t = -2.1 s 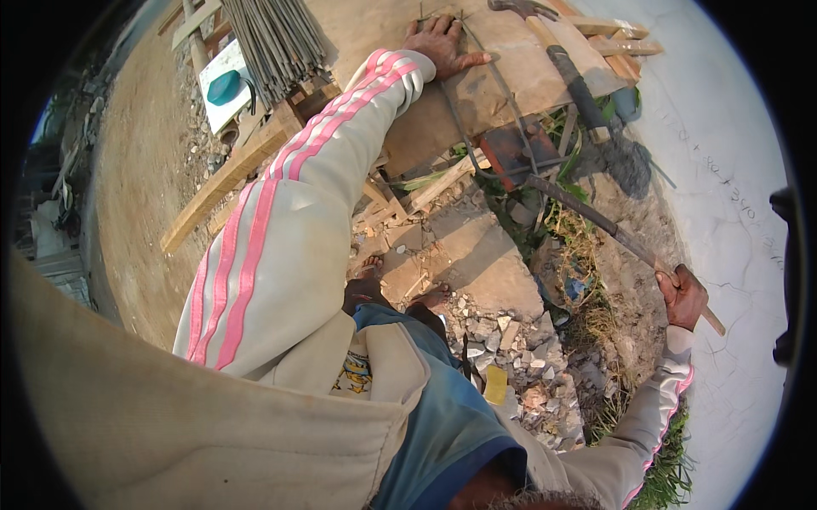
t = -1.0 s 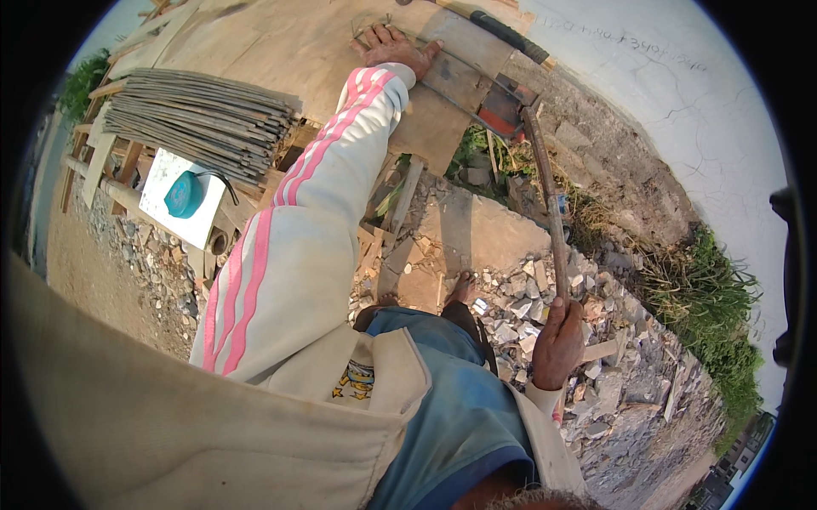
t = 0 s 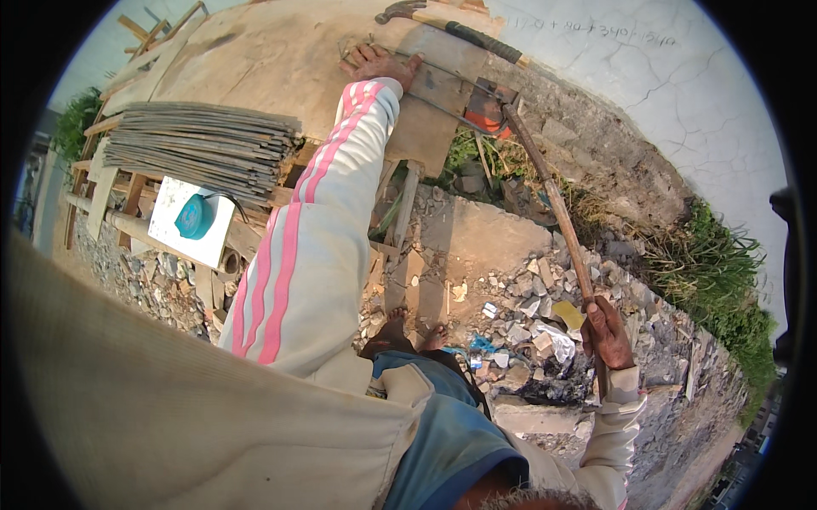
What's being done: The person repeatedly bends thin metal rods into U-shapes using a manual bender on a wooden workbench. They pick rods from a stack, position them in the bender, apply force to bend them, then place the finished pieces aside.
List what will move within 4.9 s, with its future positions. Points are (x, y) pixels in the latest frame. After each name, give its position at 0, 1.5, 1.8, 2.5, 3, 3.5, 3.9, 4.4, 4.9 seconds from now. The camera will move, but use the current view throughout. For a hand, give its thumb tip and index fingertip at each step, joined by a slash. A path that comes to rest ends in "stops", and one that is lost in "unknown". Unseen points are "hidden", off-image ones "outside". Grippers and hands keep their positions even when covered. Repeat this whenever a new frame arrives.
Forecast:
long metal rebar bending lever: (568, 229) (513, 254) (490, 257) (403, 229) (581, 245) (547, 349) (560, 286) (598, 174) (560, 100)
thin metal rod bent into a loop: hidden (449, 69) (452, 70) (444, 64) (438, 66) (403, 62) (397, 63) (486, 14) (573, 50)
right hand: (591, 307)/(584, 317) (507, 368)/(494, 387) (467, 360)/(453, 375) (352, 292)/(341, 308) (511, 365)/(511, 370) (543, 372)/(546, 371) (544, 334)/(547, 337) (566, 188)/(565, 190) (539, 85)/(534, 91)

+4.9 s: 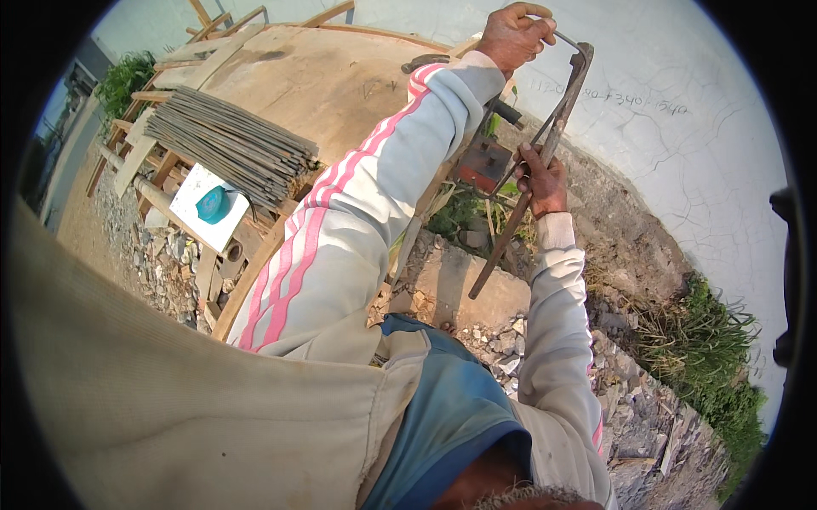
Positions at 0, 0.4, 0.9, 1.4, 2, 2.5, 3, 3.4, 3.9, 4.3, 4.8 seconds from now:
long metal rebar bending lever: (543, 159) (584, 153) (535, 132) (449, 202) (467, 175) (569, 213) (559, 187) (574, 179) stops
thin metal rod bent into a loop: (555, 112) (583, 106) (506, 88) (430, 241) (433, 237) (448, 227) (435, 227) stops
left hand: (541, 9)/(549, 15) (538, 65)/(549, 81) (489, 98)/(492, 90) (347, 237)/(363, 236) (354, 249)/(366, 258) (353, 253)/(370, 268) (349, 250)/(360, 263) (346, 250)/(355, 259) stops
right hand: (524, 145)/(521, 150) (558, 153)/(553, 161) (513, 150)/(513, 144) (463, 215)/(463, 201) (485, 208)/(487, 189) (575, 233)/(579, 245) (588, 208)/(598, 213) (581, 185)/(590, 180) stops

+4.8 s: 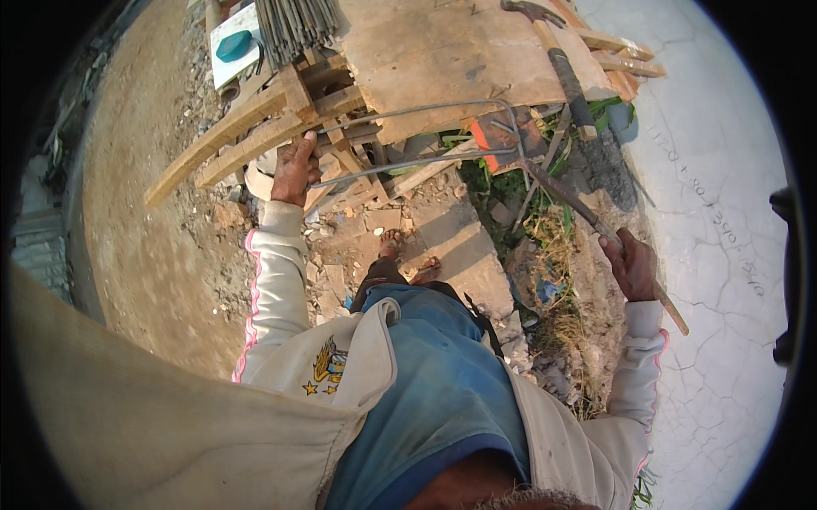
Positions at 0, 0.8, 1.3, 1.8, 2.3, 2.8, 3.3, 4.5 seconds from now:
long metal rebar bending lever: (605, 232) (615, 217) (608, 225) (543, 259) (558, 259) (511, 263) (513, 260) (409, 291)
thin metal rod bent into a loop: (415, 163) (415, 160) (412, 162) (413, 160) (411, 169) (396, 170) (407, 169) (397, 171)
left hand: (311, 134)/(314, 152) (312, 133)/(316, 149) (313, 134)/(316, 150) (315, 131)/(319, 147) (321, 133)/(328, 158) (330, 146)/(334, 173) (327, 142)/(333, 169) (341, 150)/(338, 173)
right hand: (602, 239)/(620, 247) (608, 222)/(628, 224) (602, 226)/(623, 232) (544, 266)/(557, 280) (554, 285)/(558, 307) (493, 286)/(498, 314) (496, 287)/(501, 309) (369, 332)/(362, 343)

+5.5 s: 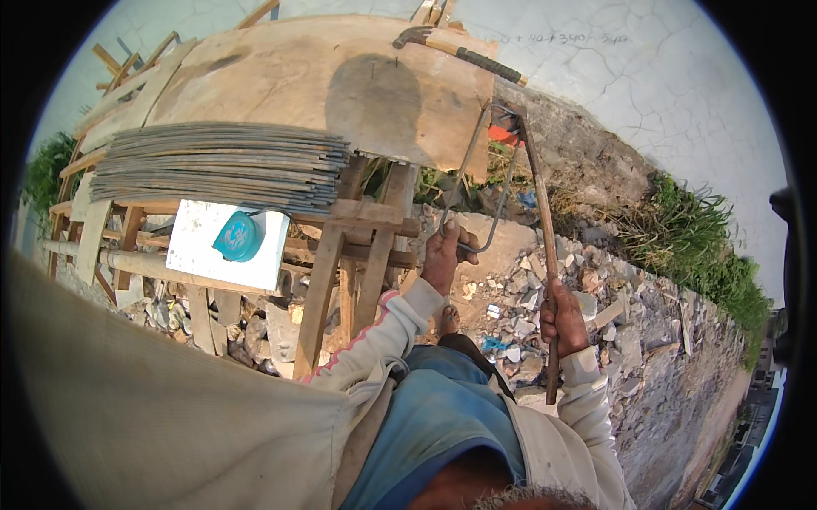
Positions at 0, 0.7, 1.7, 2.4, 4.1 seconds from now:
long metal rebar bending lever: (549, 242) (576, 247) (568, 152) (500, 263) hidden
thin metal rod bent into a loop: (507, 185) (519, 183) (538, 261) (444, 406) hidden
left hand: (450, 223)/(464, 241) (469, 217)/(477, 217) (487, 323)/(490, 310) (453, 428)/(455, 419) (295, 141)/(262, 164)
right hand: (559, 279)/(549, 298) (558, 295)/(562, 308) (551, 206)/(540, 202) (524, 298)/(525, 295) (547, 234)/(547, 244)

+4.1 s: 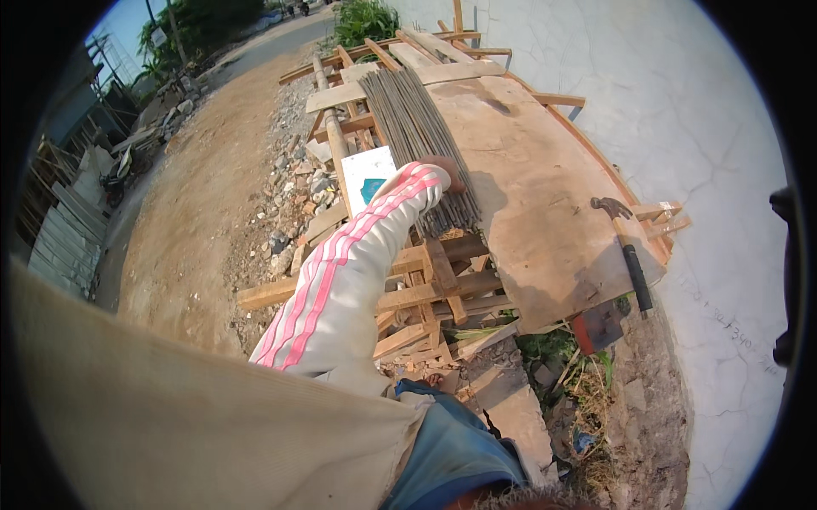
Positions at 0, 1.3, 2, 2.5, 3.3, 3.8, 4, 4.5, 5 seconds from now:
long metal rebar bending lever: hidden (707, 397) (631, 280) (667, 291) (631, 345) (634, 382) (636, 388) (635, 414) (631, 434)
thin straight metal rod: hidden (454, 142) (549, 267) (544, 228) (592, 299) (600, 297) (605, 313) (600, 314) (597, 306)
left hand: (466, 187)/(440, 179) (463, 169)/(463, 176) (567, 327)/(563, 331) (537, 233)/(512, 226) (619, 370)/(612, 377) (613, 386)/(607, 386) (606, 367)/(600, 368) (589, 253)/(577, 238) (583, 245)/(573, 222)
right hand: (543, 454)/(535, 461) (677, 402)/(669, 406) (620, 335)/(613, 335) (632, 352)/(627, 348) (621, 385)/(617, 376) (616, 416)/(613, 415) (615, 424)/(611, 424) (606, 455)/(606, 452) (606, 472)/(606, 470)

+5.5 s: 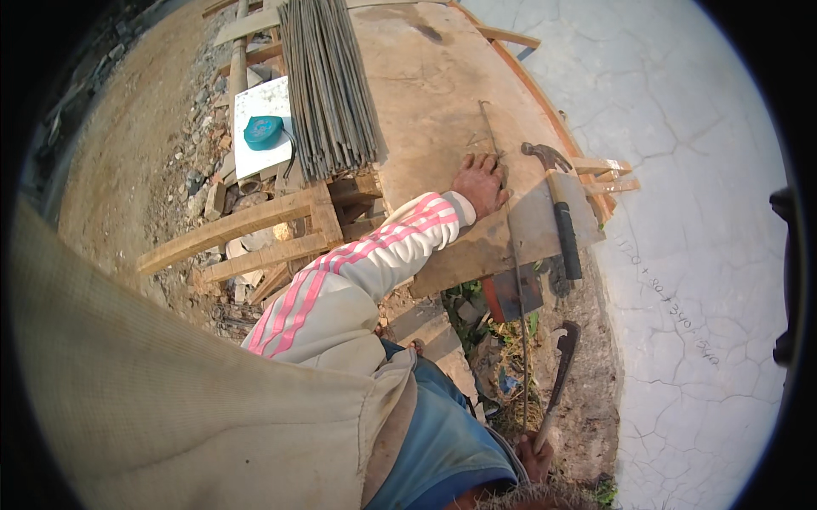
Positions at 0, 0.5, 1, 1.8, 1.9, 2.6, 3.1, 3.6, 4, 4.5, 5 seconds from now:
long metal rebar bending lever: (555, 398) (552, 406) (550, 413) (564, 373) (564, 367) (575, 337) (572, 349) (559, 364) (551, 369) (512, 384) (507, 388)
thin straight metal rod: (516, 261) (517, 261) (518, 269) (515, 291) (513, 291) (507, 289) (505, 292) (513, 310) (504, 341) (452, 344) (464, 342)
left hand: (508, 194)/(499, 167) (508, 201)/(502, 172) (510, 204)/(503, 172) (502, 187)/(495, 158) (501, 186)/(495, 158) (499, 184)/(492, 155) (498, 184)/(492, 157) (496, 216)/(488, 197) (423, 465)/(419, 474) (330, 383)/(327, 378) (317, 376)/(313, 368)
right hand: (523, 437)/(524, 436) (523, 442)/(526, 441) (524, 444)/(526, 444) (573, 400)/(575, 409) (576, 390)/(581, 399) (588, 352)/(598, 352) (581, 366)/(592, 368) (563, 384)/(570, 391) (549, 396)/(554, 409) (498, 412)/(499, 424) (496, 413)/(496, 422)

